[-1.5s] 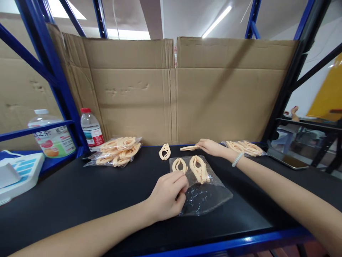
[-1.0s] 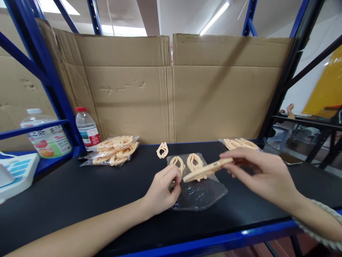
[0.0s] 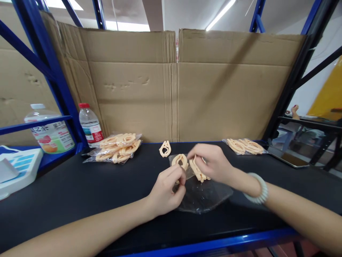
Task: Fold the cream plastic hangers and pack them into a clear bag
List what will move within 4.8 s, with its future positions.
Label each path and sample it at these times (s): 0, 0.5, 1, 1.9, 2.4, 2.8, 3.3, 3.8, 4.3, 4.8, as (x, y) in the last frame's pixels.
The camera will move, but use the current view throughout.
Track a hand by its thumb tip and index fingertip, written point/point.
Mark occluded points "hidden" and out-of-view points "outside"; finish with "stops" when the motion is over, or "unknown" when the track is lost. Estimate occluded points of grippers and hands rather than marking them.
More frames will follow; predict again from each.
clear bag of folded cream hangers: (199, 182) (195, 180) (198, 180) (193, 176) (200, 178) (199, 177) (202, 205) (195, 203) (191, 199) (193, 209)
left hand: (180, 184)/(183, 188) (179, 184)/(182, 189) (181, 182)/(187, 189) (183, 179)/(195, 181) (166, 189)/(184, 188) (181, 202)/(184, 209) (172, 222)/(172, 213) (161, 236)/(179, 224) (166, 253)/(173, 223) outside/(169, 252)
right hand: (196, 157)/(188, 162) (172, 148)/(162, 146) (178, 144)/(176, 146) (208, 186)/(199, 181) (239, 187)/(226, 184) (234, 188)/(234, 195) (245, 208)/(248, 206) (234, 211)/(226, 211) (227, 234)/(217, 215) (236, 251)/(222, 235)

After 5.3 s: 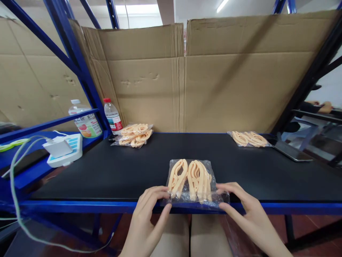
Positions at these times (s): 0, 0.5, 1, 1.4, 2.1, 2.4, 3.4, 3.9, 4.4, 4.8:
clear bag of folded cream hangers: (191, 183) (190, 178) (188, 174) (188, 175) (188, 186) (182, 177) (136, 127) (137, 124) stops
clear bag of cream hangers: (249, 139) (249, 139) (249, 139) (249, 139) (249, 139) (249, 139) (249, 139) (249, 139) (222, 144) (199, 148)
left hand: (167, 204)/(168, 199) (167, 186)/(169, 181) (165, 186)/(170, 185) (166, 198)/(170, 187) (164, 204)/(168, 206) (152, 188)/(157, 193) unknown
right hand: (221, 201)/(217, 188) (218, 183)/(219, 174) (215, 189)/(204, 182) (213, 195)/(203, 181) unknown

